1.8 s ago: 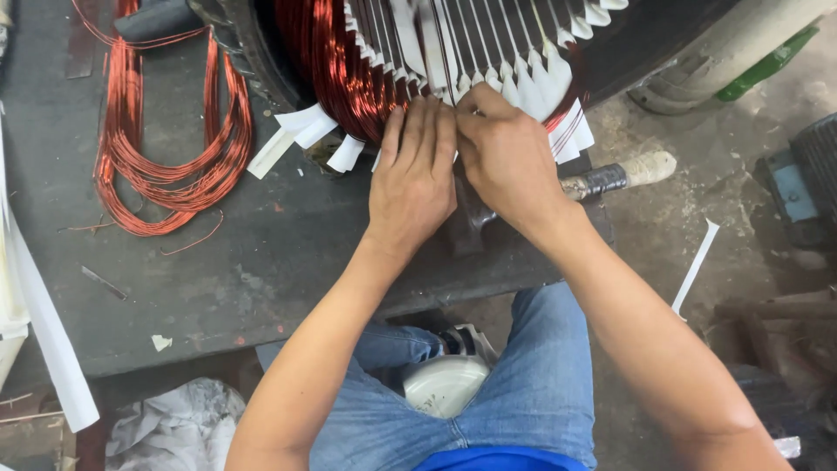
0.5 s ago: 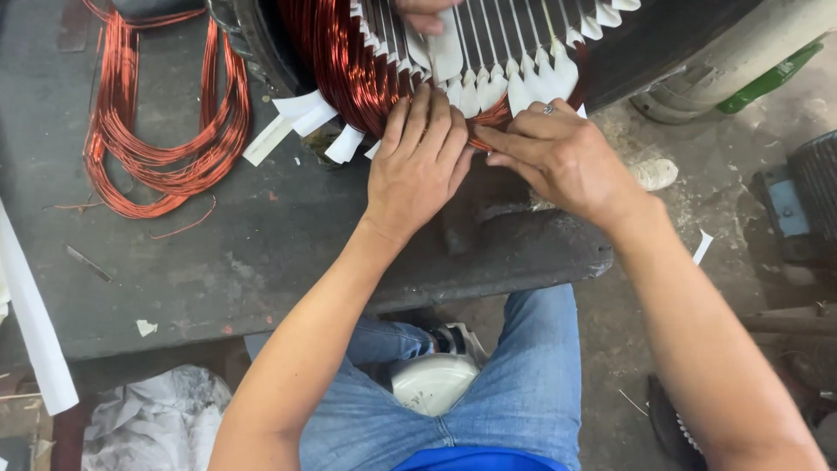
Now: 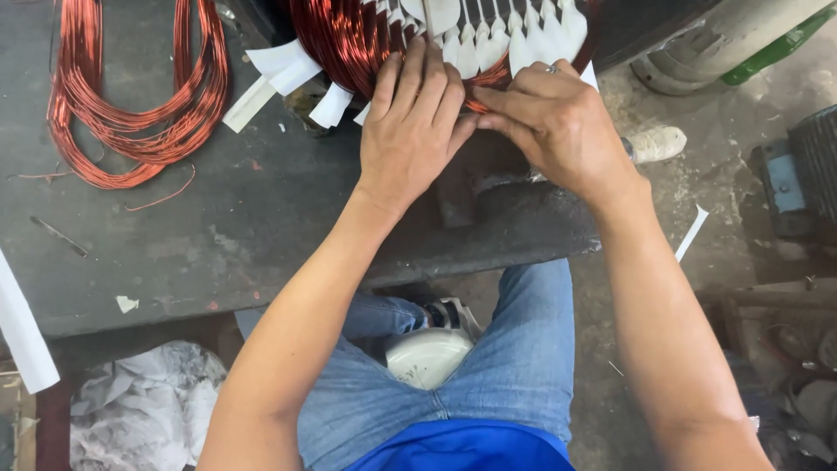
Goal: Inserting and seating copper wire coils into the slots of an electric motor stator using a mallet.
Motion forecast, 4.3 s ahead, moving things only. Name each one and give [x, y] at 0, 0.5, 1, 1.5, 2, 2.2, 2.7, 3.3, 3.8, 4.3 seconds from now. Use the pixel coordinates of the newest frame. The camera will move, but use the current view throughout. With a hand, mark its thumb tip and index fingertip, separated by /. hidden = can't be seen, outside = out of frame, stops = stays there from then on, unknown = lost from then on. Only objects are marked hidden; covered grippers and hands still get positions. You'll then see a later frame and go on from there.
pair of white insulation paper strips: [432, 13] [432, 13] [432, 13] outside outside outside [646, 151] [164, 105] [261, 78] [281, 134]
left hand: [478, 104]/[447, 71] [481, 97]/[447, 76] [459, 86]/[448, 79] [460, 90]/[447, 78] [462, 88]/[446, 78] [458, 88]/[444, 77] [448, 82]/[454, 82] [448, 83]/[445, 79] [447, 81]/[448, 81] [454, 84]/[446, 79]
right hand: [478, 122]/[473, 89] [473, 121]/[473, 94] outside/[485, 25] outside [409, 13]/outside outside outside/[807, 258] [257, 202]/[250, 215] [246, 205]/[276, 188] [512, 123]/[526, 80]

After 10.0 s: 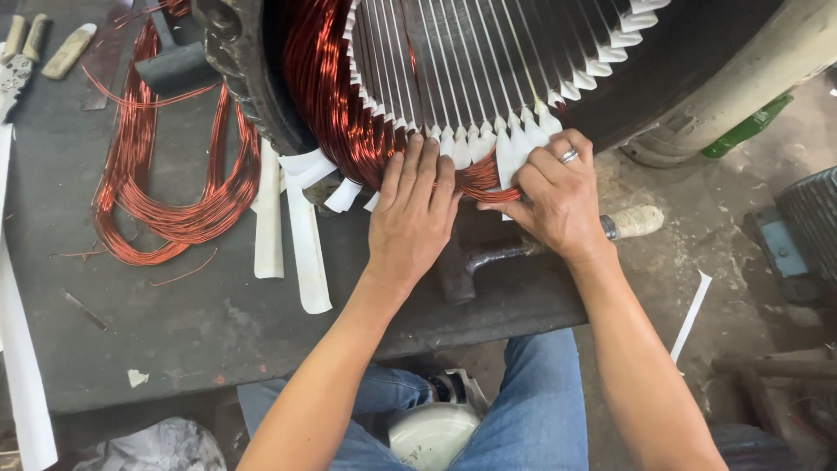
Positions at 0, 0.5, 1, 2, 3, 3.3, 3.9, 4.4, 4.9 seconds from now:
left hand: [462, 188]/[446, 157] [460, 188]/[447, 156] [459, 185]/[446, 156] [460, 186]/[446, 156] [503, 211]/[447, 163] [484, 198]/[447, 164] [486, 203]/[447, 157] [477, 199]/[447, 158] [474, 197]/[449, 158]
right hand: [475, 203]/[520, 186] [476, 204]/[521, 186] [478, 203]/[521, 186] [477, 203]/[520, 184] outside/[718, 367] [668, 160]/[675, 163] [478, 208]/[504, 195] stops

